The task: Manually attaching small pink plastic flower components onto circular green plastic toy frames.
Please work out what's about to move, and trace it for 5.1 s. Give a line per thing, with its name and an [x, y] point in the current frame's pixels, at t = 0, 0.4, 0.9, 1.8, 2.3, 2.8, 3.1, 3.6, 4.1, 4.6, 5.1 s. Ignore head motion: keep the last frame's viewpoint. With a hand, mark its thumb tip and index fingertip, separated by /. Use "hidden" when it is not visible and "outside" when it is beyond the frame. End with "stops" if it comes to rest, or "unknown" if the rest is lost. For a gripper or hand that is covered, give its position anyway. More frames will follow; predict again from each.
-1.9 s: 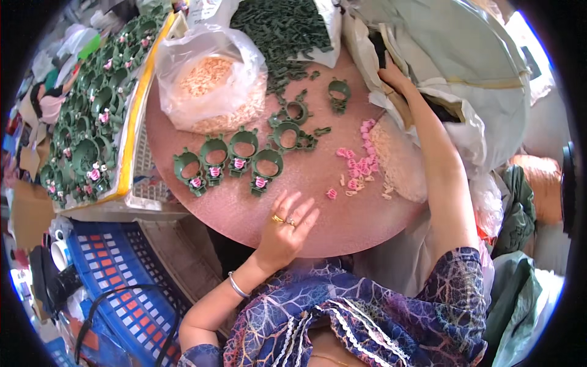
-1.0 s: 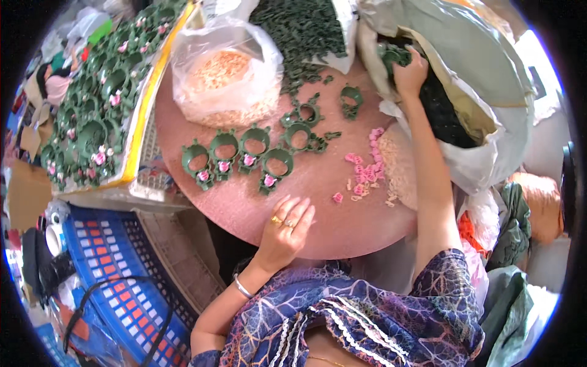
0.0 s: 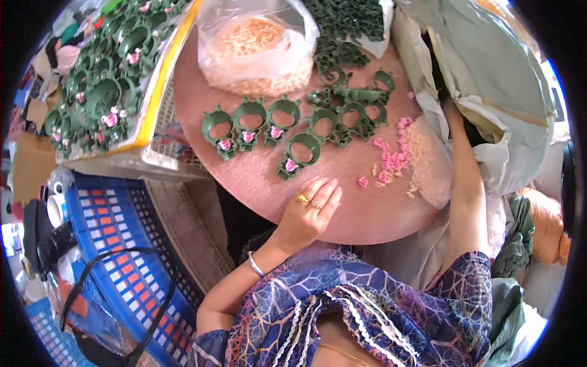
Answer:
green plastic toy frame: hidden hidden hidden hidden [352, 123] [359, 148] [327, 184] [324, 182] [328, 180] stops
bunch of green plastic frames: hidden hidden [387, 42] [334, 72] [334, 72] [334, 72] hidden hidden hidden hidden hidden
small pink plastic flower piece: [363, 182] [363, 182] [363, 182] [363, 182] [363, 182] [363, 182] [363, 183] [362, 185] [337, 196] [328, 198] [325, 195]
left hand: [329, 205]/[335, 191] [336, 203]/[342, 189] [327, 196]/[330, 186] [292, 189]/[298, 171] [288, 194]/[286, 180] [289, 189]/[282, 174] [312, 206]/[305, 189] [328, 214]/[311, 197] [328, 214]/[317, 197] [326, 215]/[319, 200] [331, 212]/[316, 199]
right hand: [435, 89]/[443, 90] [446, 99]/[456, 94] [396, 56]/[404, 39] [373, 188]/[377, 177] [362, 168]/[374, 155] [368, 142]/[366, 127] [363, 168]/[361, 153] [369, 189]/[367, 178] [342, 196]/[342, 190] [331, 197]/[337, 196] [389, 175]/[391, 168]

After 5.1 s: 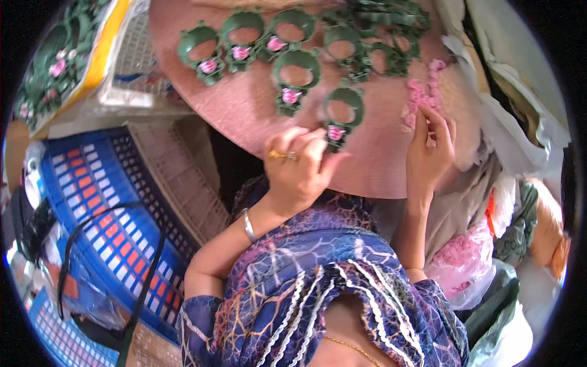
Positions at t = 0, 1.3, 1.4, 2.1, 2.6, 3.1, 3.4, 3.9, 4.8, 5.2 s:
green plastic toy frame: hidden [368, 115] [368, 115] [372, 114] [373, 120] [372, 123] [373, 125] [372, 130] stops
green plastic toy frame: hidden hidden hidden hidden hidden hidden hidden [399, 44] [407, 42] [395, 73]
small pink plastic flower piece: [336, 133] [317, 118] [317, 118] [317, 118] [317, 118] [317, 118] [317, 118] [317, 118] hidden hidden
small pink plastic flower piece: hidden [407, 118] [404, 114] [360, 136] [366, 141] [364, 141] [367, 147] stops
left hand: [341, 154]/[324, 137] [360, 169]/[354, 149] [360, 162]/[356, 142] [343, 154]/[345, 137] [351, 161]/[355, 140] [352, 163]/[354, 141] [356, 165]/[358, 150] [358, 165]/[350, 149] [391, 46]/[394, 47] [381, 82]/[380, 82]
right hand: [413, 118]/[416, 111] [411, 121]/[414, 113] [404, 119]/[409, 111] [378, 146]/[362, 114] [376, 145]/[378, 120] [384, 149]/[377, 131] [379, 150]/[379, 131] [424, 120]/[430, 108] [418, 103]/[420, 98] [435, 106]/[439, 97]

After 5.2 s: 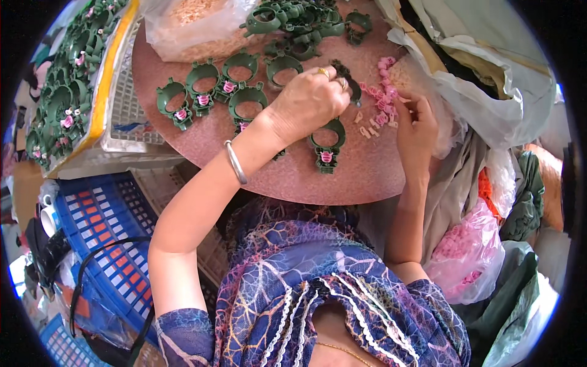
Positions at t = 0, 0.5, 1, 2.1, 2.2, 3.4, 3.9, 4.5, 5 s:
green plastic toy frame: [346, 83] [339, 89] [339, 88] [343, 88] [345, 90] [334, 100] [323, 90] [327, 97] [350, 76]
small pink plastic flower piece: hidden [351, 81] [340, 71] [337, 73] [339, 76] [310, 112] [311, 111] [331, 95] [341, 87]
left hand: [333, 95]/[333, 95] [282, 112]/[300, 95] [281, 140]/[285, 124] [286, 141]/[288, 126] [285, 142]/[287, 126] [294, 109]/[305, 94] [299, 117]/[296, 94] [305, 117]/[305, 95] [248, 141]/[240, 125]
right hand: [395, 102]/[396, 93] [367, 86]/[361, 73] [344, 74]/[349, 65] [355, 78]/[341, 64] [352, 78]/[354, 61] [320, 115]/[314, 102] [320, 112]/[328, 113] [323, 103]/[360, 45] [356, 64]/[356, 51]

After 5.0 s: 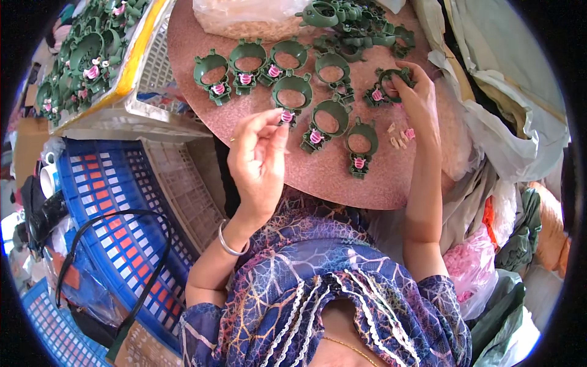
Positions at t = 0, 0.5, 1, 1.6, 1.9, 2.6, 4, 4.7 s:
green plastic toy frame: [390, 86] [370, 90] stops
small pink plastic flower piece: hidden hidden hidden [357, 86] [344, 87] stops
left hand: [287, 129]/[280, 112] [297, 152]/[290, 138] [296, 142]/[296, 131] [300, 142]/[297, 129] [301, 142]/[298, 128] [303, 142]/[297, 128] [298, 135]/[271, 122] [297, 130]/[270, 115]
right hand: [393, 75]/[395, 63] [418, 81]/[416, 75] [416, 95]/[415, 86] [371, 88]/[364, 79] [364, 85]/[342, 72] [354, 75]/[352, 66] [398, 131]/[394, 121] [406, 135]/[397, 124]

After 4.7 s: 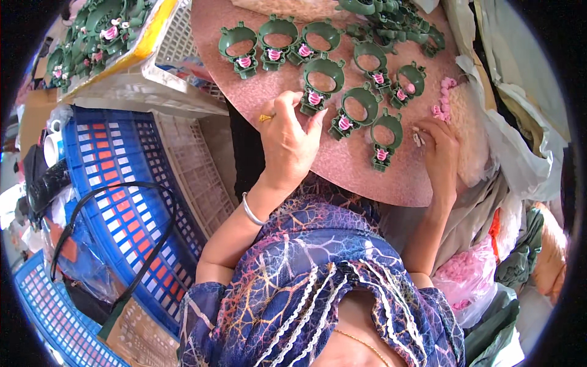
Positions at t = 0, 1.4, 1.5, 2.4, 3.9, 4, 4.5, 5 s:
green plastic toy frame: [320, 82] [339, 86] [340, 86] [338, 85] [314, 80] stops
tiny cream plastic piece: hidden [331, 99] [332, 100] [329, 99] [301, 88] stops
tiny cream plastic piece: hidden hidden hidden hidden hidden hidden [370, 121] [351, 116]
left hand: [322, 114]/[298, 95] [337, 126]/[313, 109] [338, 126]/[314, 109] [337, 124]/[313, 107] [314, 113]/[288, 92] [321, 117]/[295, 98] [348, 141]/[337, 117] [347, 143]/[337, 119]
right hand: [428, 135]/[421, 123] [339, 109]/[342, 93] [339, 110]/[342, 95] [344, 105]/[343, 100] [421, 141]/[418, 129] [425, 139]/[422, 127] [379, 117]/[379, 113] [357, 120]/[360, 115]

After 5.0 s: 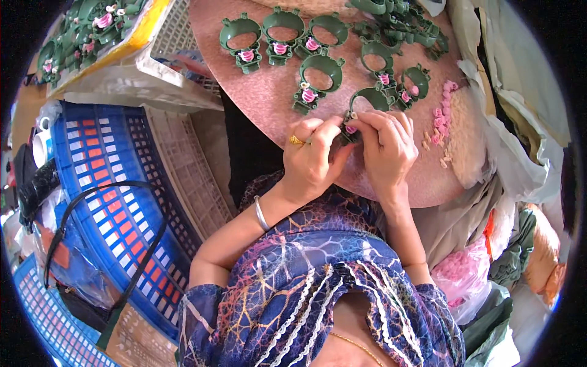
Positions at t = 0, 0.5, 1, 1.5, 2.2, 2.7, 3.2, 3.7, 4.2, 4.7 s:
green plastic toy frame: [366, 107] [361, 107] [364, 110] [366, 113] [365, 114] [376, 120] [348, 102] [353, 101] stops
green plastic toy frame: [387, 147] [387, 147] [387, 147] [387, 147] [387, 147] [387, 147] [387, 147] [387, 147] [389, 129] [395, 130]
small pink plastic flower piece: [351, 128] [348, 124] [348, 126] [348, 128] [351, 136] [346, 129] [340, 122] [345, 117] stops
tiny cream plastic piece: [353, 116] [367, 117] [362, 126] [359, 130] [362, 136] [356, 127] [350, 119] [355, 116] stops
tiny cream plastic piece: hidden hidden hidden hidden hidden hidden hidden [417, 137] [390, 148] [388, 147]
left hand: [348, 142]/[340, 118] [348, 143]/[336, 119] [344, 141]/[340, 125] [345, 143]/[339, 127] [351, 152]/[347, 135] [353, 158]/[355, 153] [338, 136]/[330, 117] [376, 177]/[367, 147] [367, 163]/[374, 140] [366, 164]/[373, 150]
right hand: [359, 120]/[363, 115] [374, 124]/[377, 118] [365, 137]/[370, 135] [361, 137]/[371, 137] [356, 142]/[369, 135] [367, 147]/[395, 137] [422, 136]/[428, 135] [422, 145]/[424, 140] [396, 156]/[397, 147] [392, 154]/[396, 150]

